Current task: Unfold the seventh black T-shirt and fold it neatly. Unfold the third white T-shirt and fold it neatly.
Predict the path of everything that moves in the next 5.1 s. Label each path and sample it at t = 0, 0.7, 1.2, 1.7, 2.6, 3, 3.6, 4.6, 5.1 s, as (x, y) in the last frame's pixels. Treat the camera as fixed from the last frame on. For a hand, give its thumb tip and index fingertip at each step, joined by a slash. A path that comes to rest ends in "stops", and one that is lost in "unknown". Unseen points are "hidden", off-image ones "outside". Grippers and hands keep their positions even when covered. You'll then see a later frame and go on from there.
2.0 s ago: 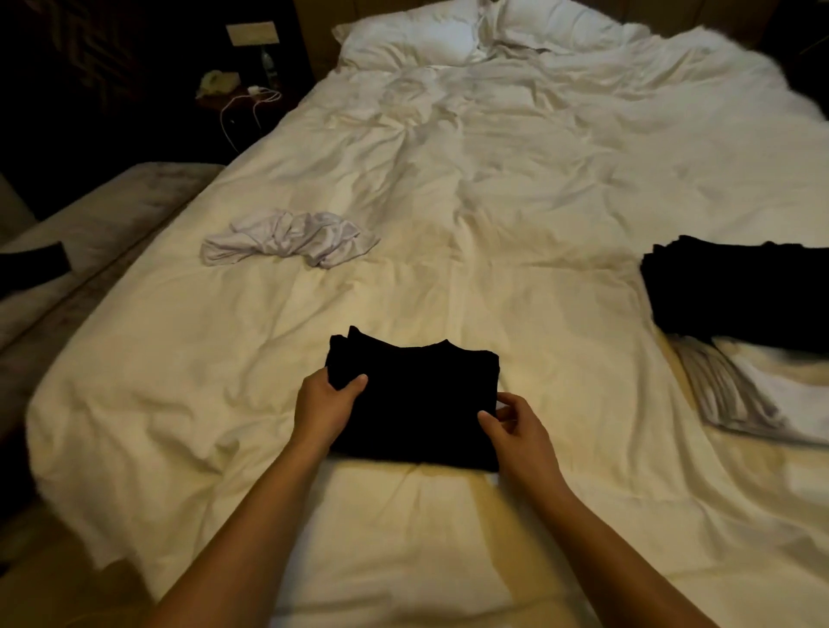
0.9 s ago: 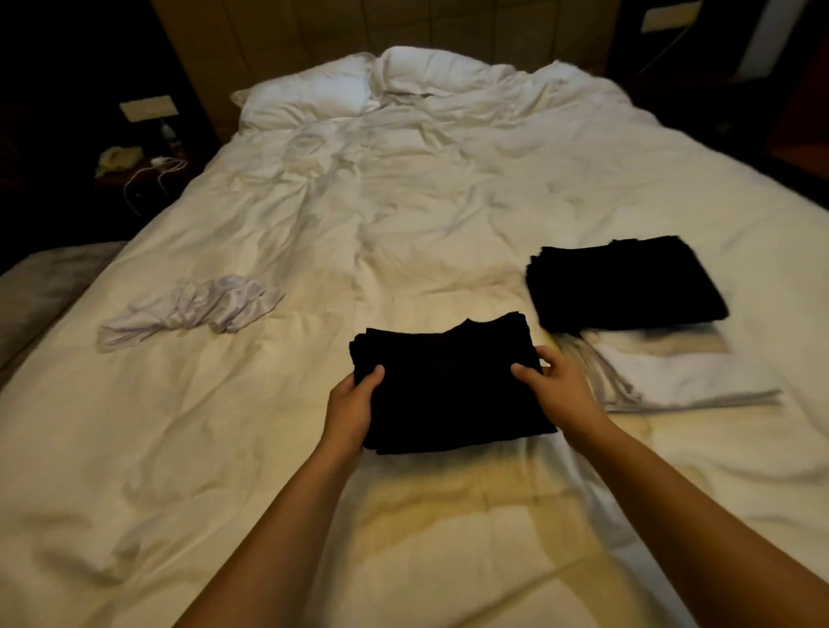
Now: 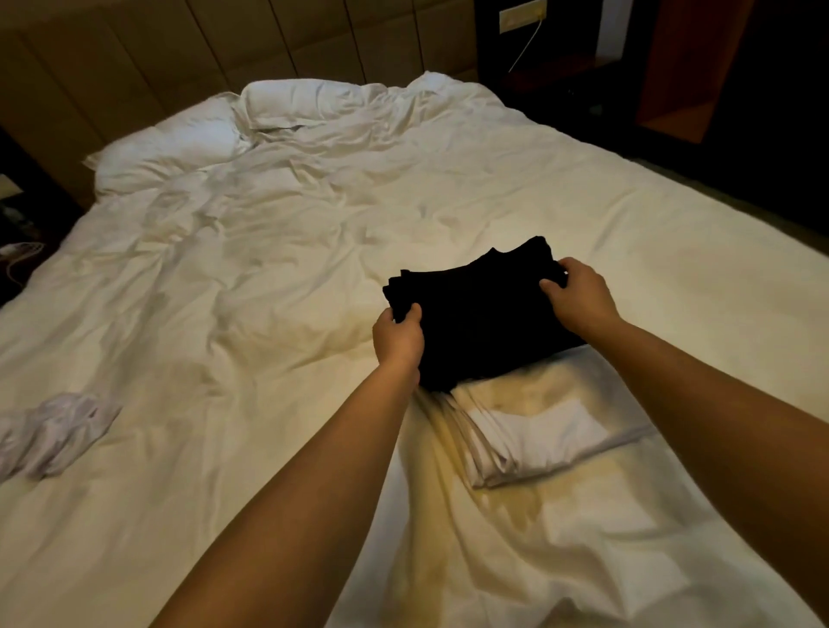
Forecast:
white T-shirt with cartoon print: (49, 435) (49, 435) (49, 435) (49, 435) (49, 435) (57, 430) (115, 477) (201, 540) (181, 575)
left hand: (415, 305)/(416, 308) (476, 308)/(450, 281) (437, 321)/(420, 278) (174, 417)/(151, 380) (37, 505)/(12, 488) (35, 472)/(42, 461) (90, 525)/(90, 537) outside outside
right hand: (547, 279)/(551, 274) (513, 282)/(518, 245) (475, 305)/(468, 268) (257, 392)/(245, 374) (71, 475)/(83, 439) (84, 459)/(79, 438) (170, 501)/(177, 512) (298, 557)/(310, 556) outside

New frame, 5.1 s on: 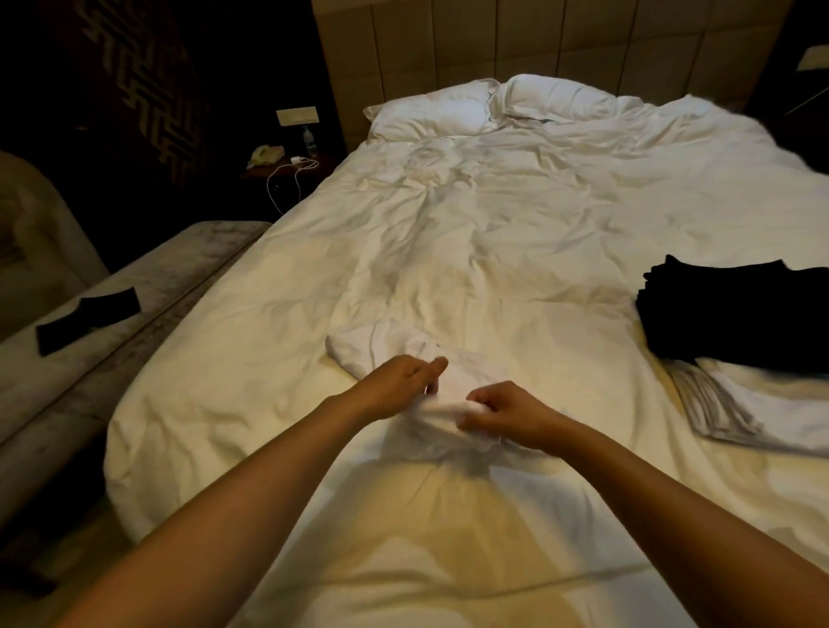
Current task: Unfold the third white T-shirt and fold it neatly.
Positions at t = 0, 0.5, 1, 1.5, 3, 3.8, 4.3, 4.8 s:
white T-shirt with cartoon print: (434, 395) (439, 412) (419, 425) (425, 434) (536, 258) (550, 225) (513, 390) (494, 417)
left hand: (445, 363)/(435, 396) (400, 413)/(392, 415) (351, 391)/(362, 394) (347, 429)/(328, 455) outside/(437, 1) outside (413, 202)/(409, 215) (430, 277)/(423, 296)
right hand: (456, 419)/(466, 426) (467, 424)/(468, 408) (434, 466)/(441, 474) (359, 378)/(360, 362) (677, 78)/(690, 23) outside (646, 232)/(655, 230) (567, 295)/(573, 304)

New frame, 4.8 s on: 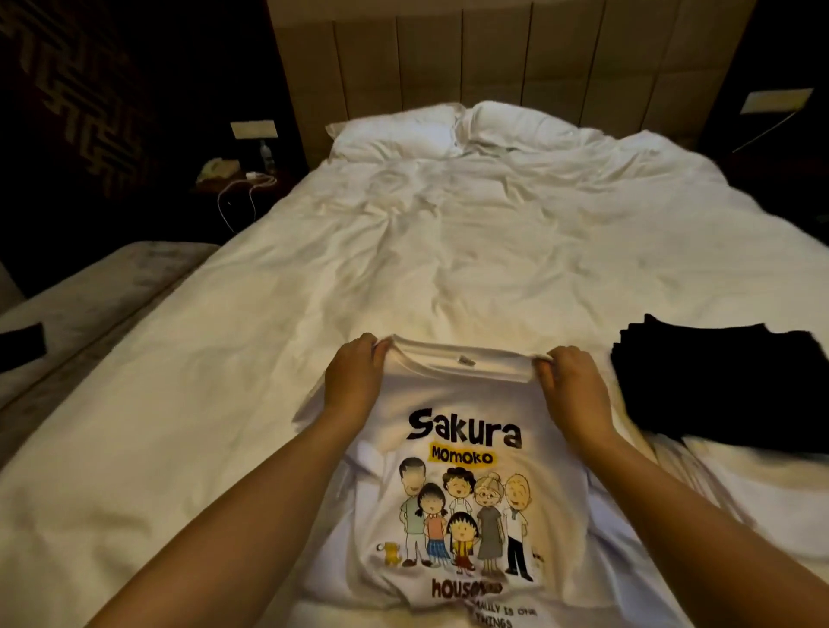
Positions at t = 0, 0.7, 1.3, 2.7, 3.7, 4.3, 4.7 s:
white T-shirt with cartoon print: (460, 499) (467, 497) (465, 484) (462, 473) (466, 461) (461, 465) (466, 475)
left hand: (384, 339)/(375, 361) (410, 347)/(399, 354) (361, 406)/(354, 382) (287, 416)/(288, 420) (251, 406)/(249, 409) (345, 350)/(346, 352) (348, 391)/(332, 406)
right hand: (542, 362)/(549, 372) (519, 352)/(532, 356) (464, 368)/(474, 353) (339, 399)/(347, 394) (276, 472)/(273, 461) (373, 365)/(361, 380) (402, 395)/(403, 398)

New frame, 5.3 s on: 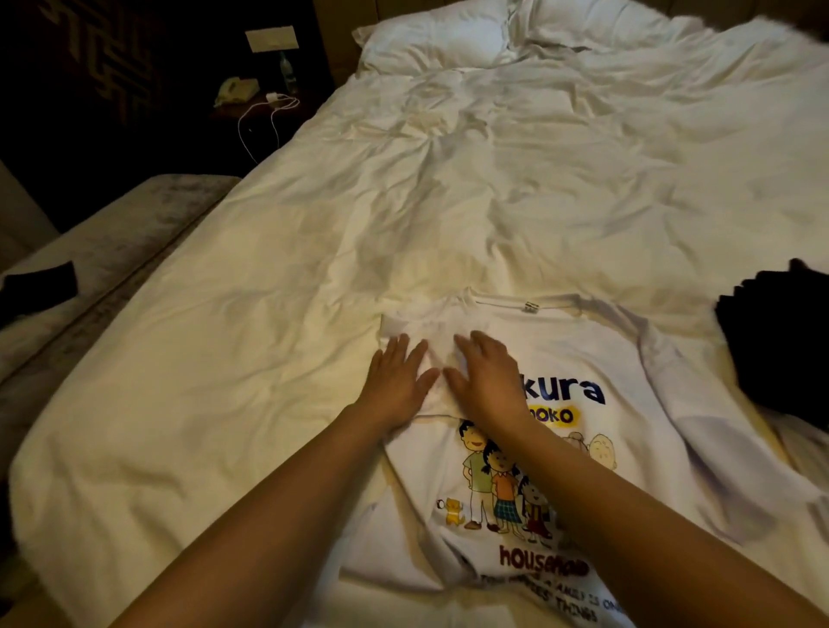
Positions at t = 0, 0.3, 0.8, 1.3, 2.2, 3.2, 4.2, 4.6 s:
white T-shirt with cartoon print: (531, 447) (526, 447) (526, 447) (536, 449) (542, 448) (586, 458) (539, 453) (530, 445)
left hand: (432, 368)/(422, 339) (441, 367)/(426, 337) (593, 426)/(581, 401) (715, 434)/(707, 432) (682, 347)/(676, 329) outside (674, 349)/(651, 359) (686, 337)/(677, 351)
right hand: (449, 366)/(463, 333) (473, 374)/(481, 351) (642, 432)/(640, 412) (782, 446)/(800, 434) (810, 459)/(814, 466) outside (706, 409)/(704, 402) (680, 432)/(685, 429)

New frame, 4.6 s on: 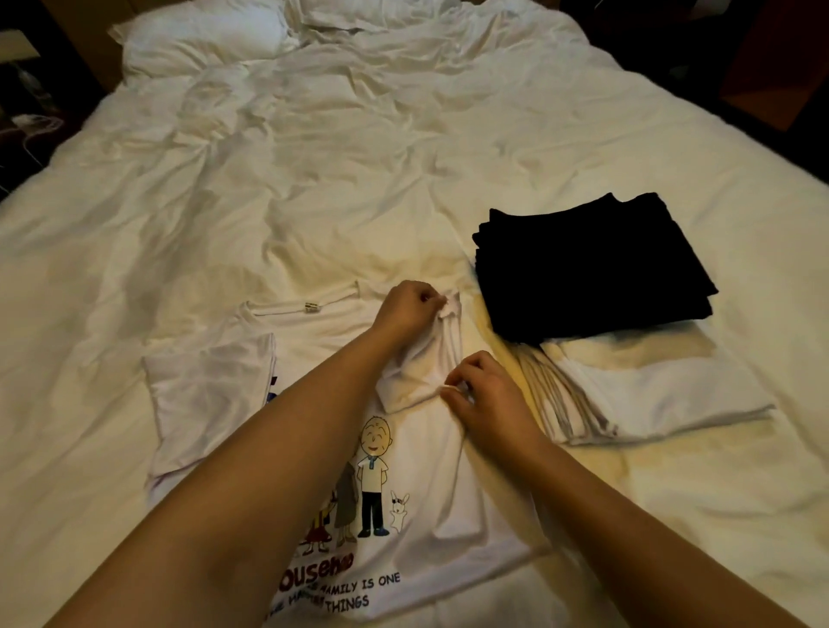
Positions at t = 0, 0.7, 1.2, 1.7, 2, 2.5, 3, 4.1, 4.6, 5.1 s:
white T-shirt with cartoon print: (324, 447) (328, 448) (331, 444) (324, 448) (324, 448) (316, 451) (318, 407) (319, 411) (290, 424) (309, 410)
left hand: (442, 297)/(440, 312) (412, 304)/(413, 315) (392, 332)/(386, 332) (347, 352)/(347, 340) (300, 524)/(299, 507) outside/(207, 592) (180, 442)/(184, 419) (212, 555)/(204, 536) (123, 508)/(118, 512) (232, 457)/(237, 442)
right hand: (439, 388)/(446, 384) (448, 384)/(456, 388) (435, 391)/(442, 385) (426, 422)/(432, 388) (386, 590)/(415, 556) (433, 594)/(431, 564) (399, 390)/(405, 383) (395, 482)/(394, 484) (394, 447)/(389, 460) (369, 437)/(377, 420)

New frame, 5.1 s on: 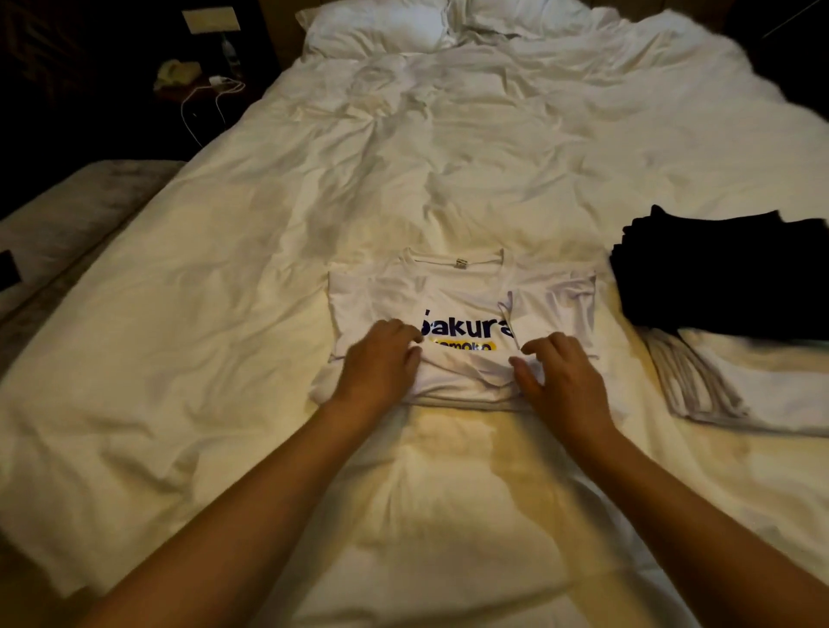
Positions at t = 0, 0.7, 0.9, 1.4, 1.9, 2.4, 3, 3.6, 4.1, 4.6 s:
white T-shirt with cartoon print: (464, 337) (464, 343) (463, 366) (465, 448) (466, 397) (470, 361) (465, 346) (472, 346) (470, 330) (482, 330)
left hand: (414, 350)/(418, 341) (396, 409)/(408, 393) (367, 457)/(375, 442) (306, 505)/(308, 487) (342, 373)/(339, 370) (388, 287)/(375, 304) (390, 258)/(381, 266) (461, 289)/(464, 280) (577, 289)/(572, 281) (610, 277)/(600, 277)
right hand: (518, 365)/(530, 353) (551, 426)/(552, 414) (576, 475)/(577, 460) (657, 567)/(640, 540) (584, 380)/(591, 379) (550, 300)/(558, 313) (532, 262)/(536, 271) (545, 303)/(559, 283) (613, 389)/(622, 381) (600, 380)/(604, 384)

